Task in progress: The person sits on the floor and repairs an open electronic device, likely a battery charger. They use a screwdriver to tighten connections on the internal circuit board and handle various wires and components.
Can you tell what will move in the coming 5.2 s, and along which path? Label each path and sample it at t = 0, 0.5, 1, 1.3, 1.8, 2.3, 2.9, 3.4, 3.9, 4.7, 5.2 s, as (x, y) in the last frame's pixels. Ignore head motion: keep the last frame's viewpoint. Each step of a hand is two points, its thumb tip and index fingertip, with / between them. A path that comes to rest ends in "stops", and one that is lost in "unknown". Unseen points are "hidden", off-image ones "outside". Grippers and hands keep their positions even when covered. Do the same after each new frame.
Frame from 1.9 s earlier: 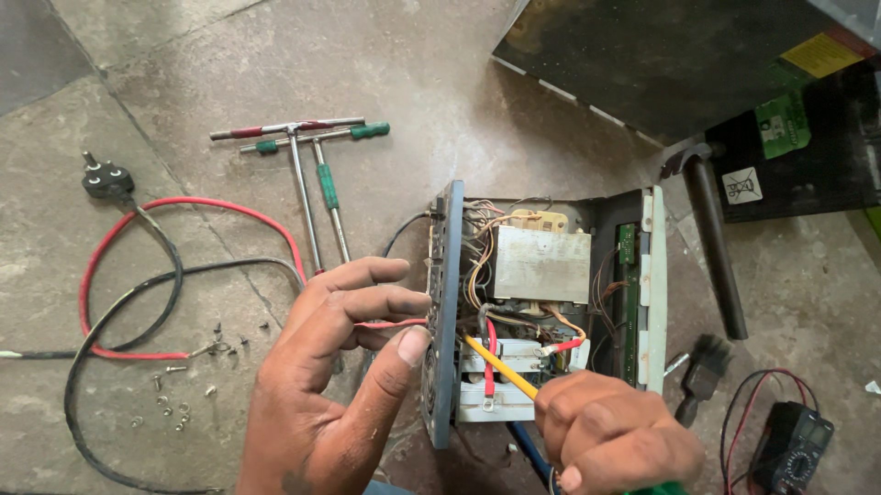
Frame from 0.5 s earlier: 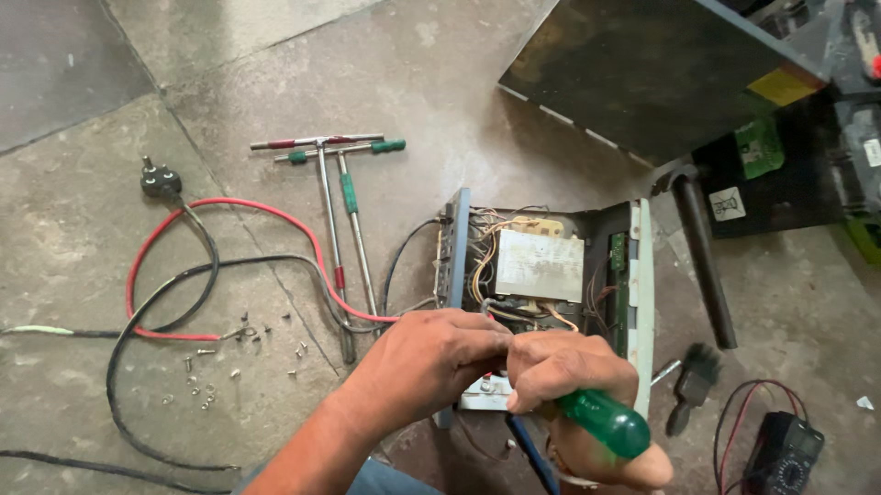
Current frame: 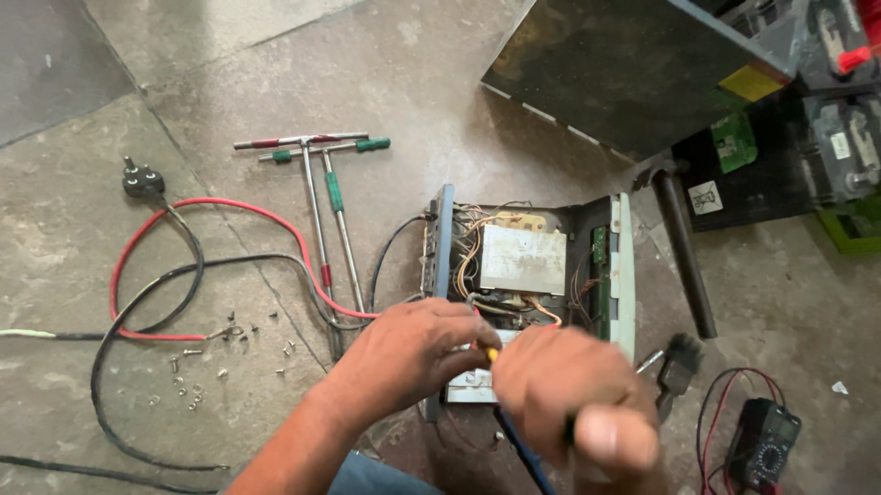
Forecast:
screwdriver with green handle and yellow shaft: (544, 396) (536, 382) (532, 379) (540, 368) (538, 343) (528, 353) (525, 378) (520, 374) (542, 408) (502, 374) (472, 361)
left hand: (489, 362)/(494, 344) (483, 353)/(481, 337) (496, 374)/(494, 360) (510, 344)/(504, 333) (506, 337)/(507, 318) (519, 350)/(502, 330) (503, 343)/(506, 326) (491, 361)/(493, 350) (484, 379)/(494, 356) (469, 357)/(473, 330) (470, 374)/(475, 344)
right hand: (612, 427)/(563, 435) (620, 371)/(537, 372) (559, 340)/(535, 346) (556, 337)/(554, 321) (536, 345)/(561, 293) (517, 327)/(561, 300) (511, 396)/(533, 325) (507, 387)/(544, 363) (542, 478)/(517, 427) (501, 448)/(514, 377) (490, 458)/(478, 386)

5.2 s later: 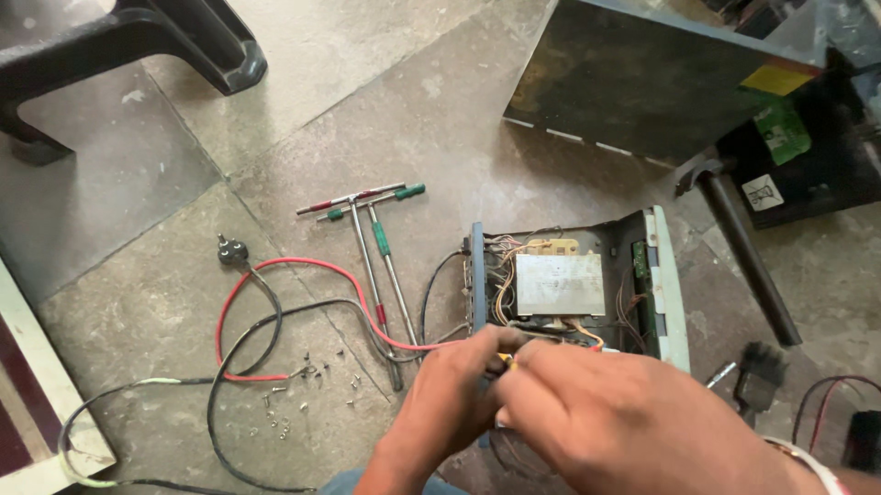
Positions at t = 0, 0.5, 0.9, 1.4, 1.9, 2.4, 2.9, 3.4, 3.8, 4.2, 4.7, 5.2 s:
screwdriver with green handle and yellow shaft: (513, 366) (490, 372) (449, 362) (359, 235) (388, 260) (410, 273) stops
T-handle socket wrench with red bands: (370, 272) (370, 272) (370, 272) (370, 272) (370, 272) (377, 272) (352, 209) (606, 341) (573, 290) (405, 248) (350, 266) (338, 280)
open battery charger unit: (575, 316) (575, 316) (575, 316) (575, 316) (575, 316) (575, 316) (575, 316) (575, 316) (575, 316) (575, 316) (581, 330) (568, 359)
left hand: (517, 378)/(519, 351) (491, 372)/(508, 342) (481, 356)/(488, 333) (401, 295)/(409, 280) (396, 290)/(383, 253) (383, 278)/(368, 267) (378, 224)/(373, 221) (573, 332)/(582, 306) (556, 308)/(567, 291) (414, 254)/(420, 235) (385, 270)/(383, 229) (332, 274)/(306, 263)
right hand: (530, 444)/(514, 385) (644, 470)/(616, 383) outside/(619, 462) (566, 454)/(559, 408) (583, 468)/(576, 428) (569, 494)/(565, 455) outside/(568, 456) outside/(560, 484) outside (622, 472)/(624, 433) (666, 409)/(683, 366) (667, 436)/(691, 382)

